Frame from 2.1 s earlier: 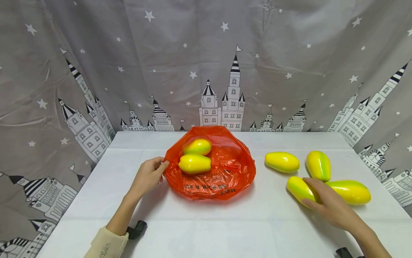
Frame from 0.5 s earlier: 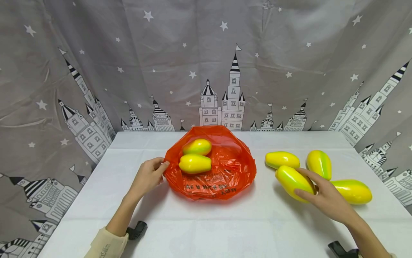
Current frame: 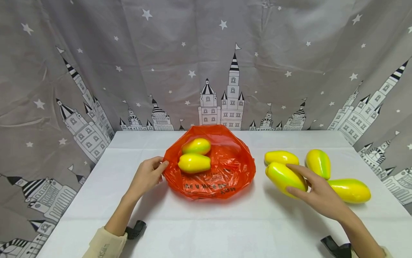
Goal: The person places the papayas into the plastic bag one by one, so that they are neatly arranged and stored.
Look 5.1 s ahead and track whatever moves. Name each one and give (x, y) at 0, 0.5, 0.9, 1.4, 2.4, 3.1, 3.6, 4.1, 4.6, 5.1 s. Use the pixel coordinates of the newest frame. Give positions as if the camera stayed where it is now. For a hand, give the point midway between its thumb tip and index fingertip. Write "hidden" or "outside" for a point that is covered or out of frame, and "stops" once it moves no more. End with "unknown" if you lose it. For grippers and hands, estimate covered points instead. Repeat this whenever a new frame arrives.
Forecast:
yellow-green papaya: (286, 180) (277, 179) (265, 179) (259, 177) (231, 172) (214, 170) (206, 171) (198, 175) (193, 179) (194, 179)
right hand: (277, 176) (266, 176) (256, 176) (249, 175) (222, 169) (205, 168) (198, 168) (191, 172) (185, 176) (186, 177)

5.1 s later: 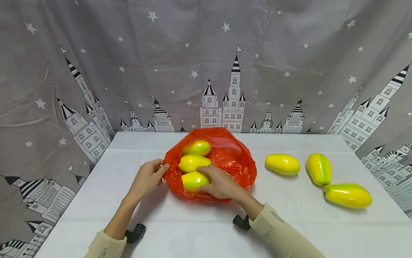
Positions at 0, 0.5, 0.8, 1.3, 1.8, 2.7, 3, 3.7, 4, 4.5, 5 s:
right hand: (188, 179) (188, 179) (188, 179) (188, 180) (191, 177) (208, 178) (216, 177) (239, 175) (244, 176) (259, 169) (265, 162)

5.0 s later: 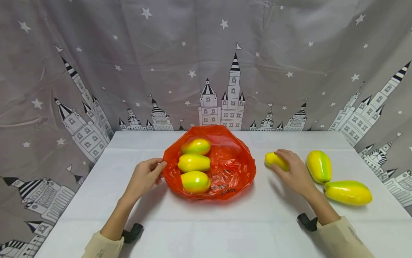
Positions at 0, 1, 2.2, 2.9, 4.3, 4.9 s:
yellow-green papaya: (282, 162) (282, 161) (282, 162) (277, 159) (248, 153) (238, 151)
right hand: (264, 159) (272, 159) (274, 160) (269, 156) (242, 151) (231, 150)

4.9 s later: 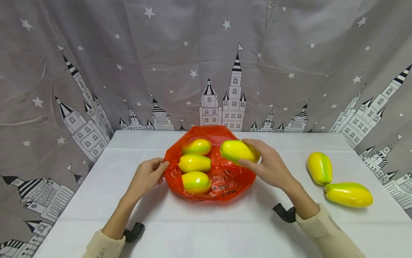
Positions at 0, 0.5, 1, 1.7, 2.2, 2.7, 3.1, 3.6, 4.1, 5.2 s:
yellow-green papaya: (240, 152) (230, 151) (223, 151) (224, 151) (224, 150) (226, 153) (225, 153) (225, 150) stops
right hand: (232, 151) (222, 150) (214, 149) (214, 148) (215, 147) (215, 150) (215, 149) (213, 149) (213, 148) (215, 153)

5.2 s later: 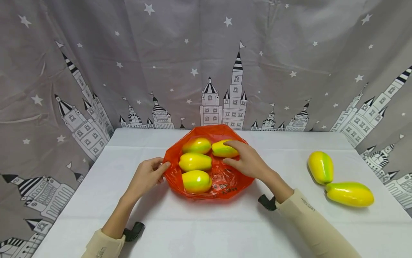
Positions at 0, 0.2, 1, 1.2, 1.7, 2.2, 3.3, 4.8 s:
right hand: (216, 152) (220, 155) (249, 172) (257, 176) (276, 183) (303, 190) (342, 189) (337, 191)

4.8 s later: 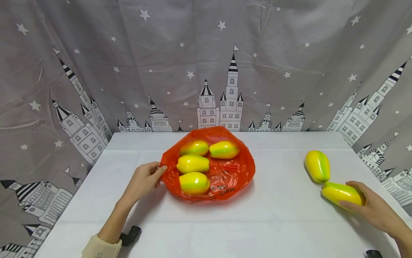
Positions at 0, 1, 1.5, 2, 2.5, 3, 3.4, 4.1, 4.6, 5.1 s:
large yellow-green papaya: (344, 196) (344, 197) (342, 194) (334, 191) (317, 187) (301, 183) (295, 179) (277, 168) (263, 167) (251, 166)
right hand: (334, 189) (335, 190) (332, 188) (323, 186) (308, 184) (294, 179) (287, 177) (269, 167) (255, 166) (243, 165)

